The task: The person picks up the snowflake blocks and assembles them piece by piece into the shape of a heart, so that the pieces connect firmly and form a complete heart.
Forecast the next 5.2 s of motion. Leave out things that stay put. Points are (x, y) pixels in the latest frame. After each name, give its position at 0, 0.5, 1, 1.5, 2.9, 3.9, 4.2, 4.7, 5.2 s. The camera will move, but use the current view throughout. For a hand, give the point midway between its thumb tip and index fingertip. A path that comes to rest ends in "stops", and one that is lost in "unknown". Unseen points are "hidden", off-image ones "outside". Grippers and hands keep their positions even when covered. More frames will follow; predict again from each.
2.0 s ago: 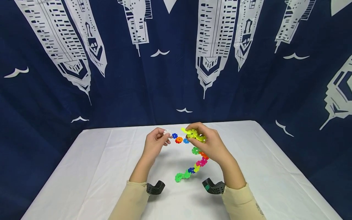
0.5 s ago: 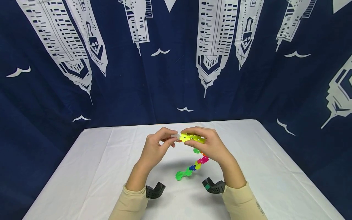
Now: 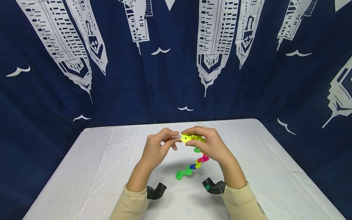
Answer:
white snowflake block: (177, 136) (177, 136) (180, 136) (185, 131) (186, 130) (184, 132) (184, 130) (181, 134) (181, 139)
red snowflake block: hidden hidden hidden hidden hidden (163, 150) (164, 139) (169, 134) (173, 137)
orange snowflake block: (180, 138) (180, 138) (180, 138) (180, 138) (184, 146) (179, 151) stops
left hand: (183, 139) (183, 138) (183, 134) (185, 139) (185, 146) (171, 153) (170, 139) (174, 133) (177, 135)
right hand: (188, 139) (187, 139) (189, 137) (196, 134) (196, 134) (194, 135) (193, 134) (190, 136) (189, 142)

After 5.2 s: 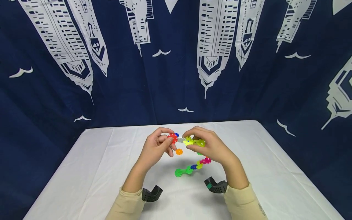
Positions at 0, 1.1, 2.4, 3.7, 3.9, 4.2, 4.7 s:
multicolored snowflake block chain: (207, 159) (203, 159) (198, 156) (207, 156) stops
white snowflake block: (181, 140) (182, 144) (180, 138) (188, 134) stops
red snowflake block: (173, 138) (175, 141) (173, 138) (180, 133) stops
left hand: (177, 136) (180, 139) (178, 134) (184, 150) (183, 151) (183, 153) (177, 154)
right hand: (189, 142) (189, 146) (185, 141) (193, 136) stops

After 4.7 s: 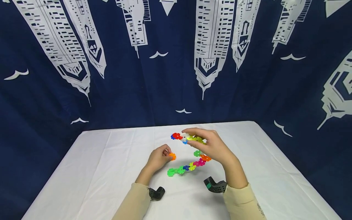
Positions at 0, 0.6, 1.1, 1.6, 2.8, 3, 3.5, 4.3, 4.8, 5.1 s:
white snowflake block: (185, 136) (189, 137) (188, 140) (189, 139) (189, 142) (188, 142) (189, 141) (196, 136) stops
red snowflake block: (177, 136) (180, 136) (180, 141) (182, 139) (182, 141) (180, 142) (182, 140) (188, 134) stops
orange snowflake block: (172, 156) (169, 147) (169, 137) (171, 138) (174, 141) (173, 141) (173, 139) (180, 132) stops
left hand: (176, 156) (171, 147) (171, 136) (176, 138) (178, 141) (179, 142) (178, 140) (173, 138) (177, 137) (177, 138)
right hand: (189, 138) (190, 138) (184, 141) (185, 141) (184, 144) (184, 145) (184, 143) (190, 136) stops

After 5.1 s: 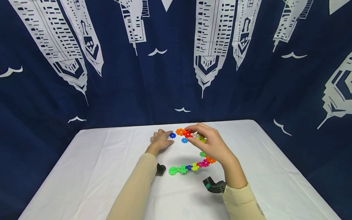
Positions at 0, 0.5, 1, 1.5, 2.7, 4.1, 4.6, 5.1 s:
multicolored snowflake block chain: (210, 159) (209, 160) (209, 160) (203, 166) (201, 160) (201, 162) (207, 160) (212, 161)
white snowflake block: (196, 136) (195, 136) (194, 137) (196, 140) hidden (195, 143) (199, 139) (204, 136)
red snowflake block: (188, 134) (186, 135) (187, 135) (189, 137) (186, 138) (188, 140) (193, 137) (197, 135)
orange snowflake block: (180, 132) (179, 133) (179, 133) (181, 133) (179, 136) (181, 139) (187, 134) (192, 133)
dark blue snowflake block: (173, 136) (173, 140) (167, 143) (164, 135) (169, 137) (173, 139) (179, 135) (184, 132)
left hand: (177, 137) (176, 141) (169, 143) (168, 136) (175, 133) (178, 135) (178, 133) (180, 137)
right hand: (190, 135) (189, 136) (189, 136) (189, 138) (183, 140) (182, 140) (187, 136) (192, 135)

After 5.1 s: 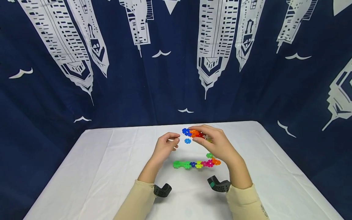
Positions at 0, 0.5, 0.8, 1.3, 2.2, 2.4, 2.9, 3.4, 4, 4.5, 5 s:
multicolored snowflake block chain: (215, 161) (221, 160) (224, 160) (224, 161) (218, 162) (216, 162) (209, 162) (207, 162) (206, 162) (205, 160) (202, 160)
white snowflake block: (206, 136) (213, 136) (215, 135) (216, 136) hidden hidden hidden hidden hidden hidden hidden
red snowflake block: (200, 135) (206, 133) (209, 133) (209, 134) (204, 137) (201, 137) (198, 140) stops
orange snowflake block: (195, 133) (201, 132) (203, 132) (203, 132) (198, 135) (195, 136) (192, 139) (191, 140) stops
dark blue snowflake block: (186, 131) (192, 131) (195, 131) (195, 132) (189, 134) (187, 135) (183, 139) (182, 141) stops
light blue snowflake block: (188, 141) (188, 141) (188, 141) (187, 143) (173, 139) (172, 136) (172, 138) (175, 140) stops
left hand: (183, 138) (189, 139) (192, 140) (192, 143) (179, 142) (179, 138) (177, 137) (181, 140) stops
right hand: (195, 135) (201, 134) (204, 134) (203, 134) (197, 136) (192, 137) (188, 140) (187, 142) stops

